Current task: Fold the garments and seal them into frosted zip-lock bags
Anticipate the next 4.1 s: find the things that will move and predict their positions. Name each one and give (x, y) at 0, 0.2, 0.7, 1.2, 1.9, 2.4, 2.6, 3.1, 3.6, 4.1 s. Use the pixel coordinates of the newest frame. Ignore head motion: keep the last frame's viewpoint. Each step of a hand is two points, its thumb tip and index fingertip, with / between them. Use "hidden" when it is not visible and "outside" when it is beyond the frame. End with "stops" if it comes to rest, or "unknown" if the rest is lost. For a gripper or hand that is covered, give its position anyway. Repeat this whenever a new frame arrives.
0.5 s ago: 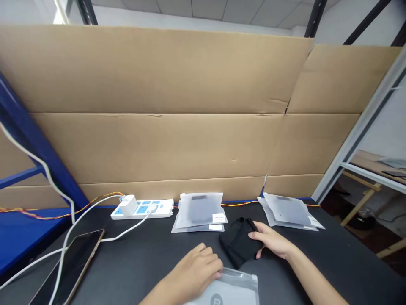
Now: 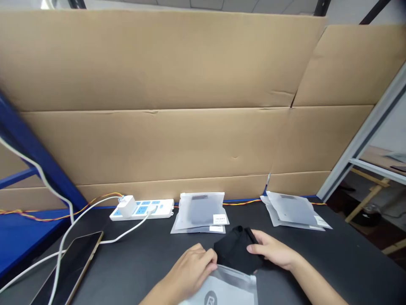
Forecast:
black garment: (236, 250) (234, 256) (228, 265) (227, 274) hidden hidden hidden hidden hidden hidden
frosted zip-lock bag: (223, 291) (224, 293) (213, 294) (198, 289) (215, 292) (209, 296) (207, 291) (220, 293) (226, 295) (232, 285)
left hand: (215, 264)/(213, 269) (221, 270)/(215, 275) (223, 278)/(216, 268) (204, 261)/(201, 265) (203, 267)/(200, 271) (203, 274)/(201, 276) (201, 258)/(199, 262) (201, 268)/(199, 272) (214, 268)/(214, 274) (213, 270)/(208, 277)
right hand: (247, 249)/(240, 241) (242, 258)/(233, 245) (234, 283)/(227, 264) (231, 281)/(227, 265) outside/(220, 268) (237, 289)/(229, 295) outside/(230, 290) (232, 287)/(242, 296) (231, 278)/(232, 279) (239, 238)/(246, 249)

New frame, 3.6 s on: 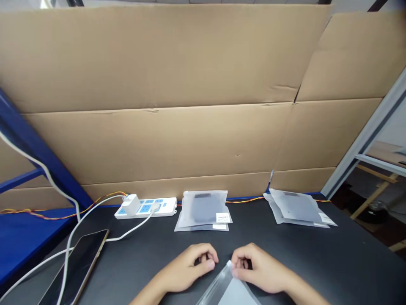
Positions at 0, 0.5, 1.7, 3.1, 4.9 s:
frosted zip-lock bag: (230, 291) (236, 281) (206, 247) (197, 207) (197, 207)
left hand: (218, 265)/(217, 271) (217, 267)/(212, 274) (183, 250)/(186, 238) (221, 283)/(232, 267) (224, 291)/(231, 272)
right hand: (235, 275)/(236, 276) (242, 235)/(249, 247) (242, 252)/(246, 257) (242, 238)/(243, 245) unknown

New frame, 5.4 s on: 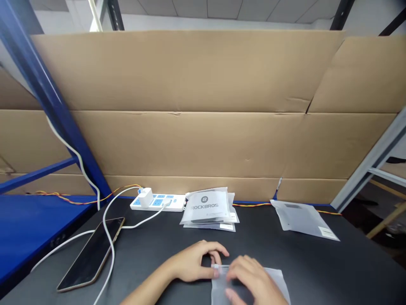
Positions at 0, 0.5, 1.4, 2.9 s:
frosted zip-lock bag: (249, 286) (237, 288) (232, 280) (226, 283)
left hand: (221, 278)/(229, 257) (219, 267)/(223, 249) (221, 259)/(222, 255) (226, 251)/(227, 256)
right hand: (230, 281)/(227, 279) (219, 264)/(224, 273) (255, 263)/(247, 270) (237, 299)/(234, 282)

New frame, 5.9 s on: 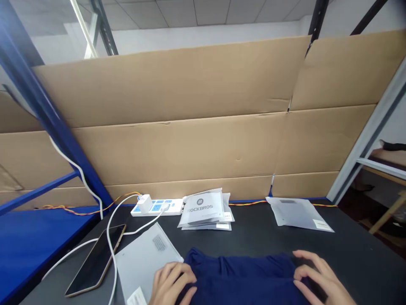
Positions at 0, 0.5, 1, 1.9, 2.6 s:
navy blue garment: (241, 280) (248, 280) (255, 281) (245, 251) (245, 254)

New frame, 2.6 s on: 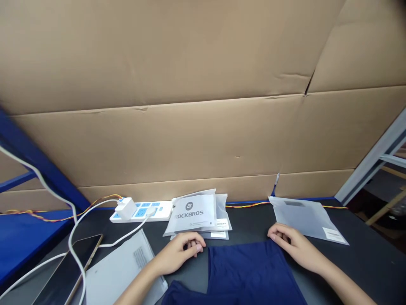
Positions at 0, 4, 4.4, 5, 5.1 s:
frosted zip-lock bag: (119, 271) (119, 271) (119, 271) (181, 298) (196, 300)
navy blue garment: (244, 275) (216, 283) (218, 301) (256, 278) (263, 278)
left hand: (203, 245)/(205, 249) outside (177, 288)/(190, 287) (183, 269)/(184, 271) (196, 275)/(197, 276)

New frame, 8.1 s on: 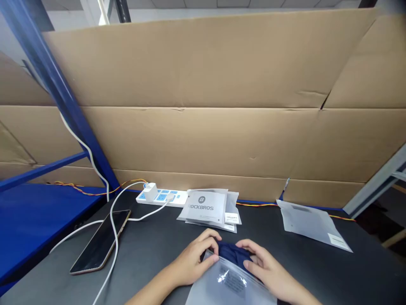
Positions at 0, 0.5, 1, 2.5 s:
frosted zip-lock bag: (228, 286) (229, 283) (233, 287) (235, 281)
right hand: (244, 262)/(237, 249) (254, 280)/(241, 250) (256, 284)/(245, 273) (251, 262)/(246, 261)

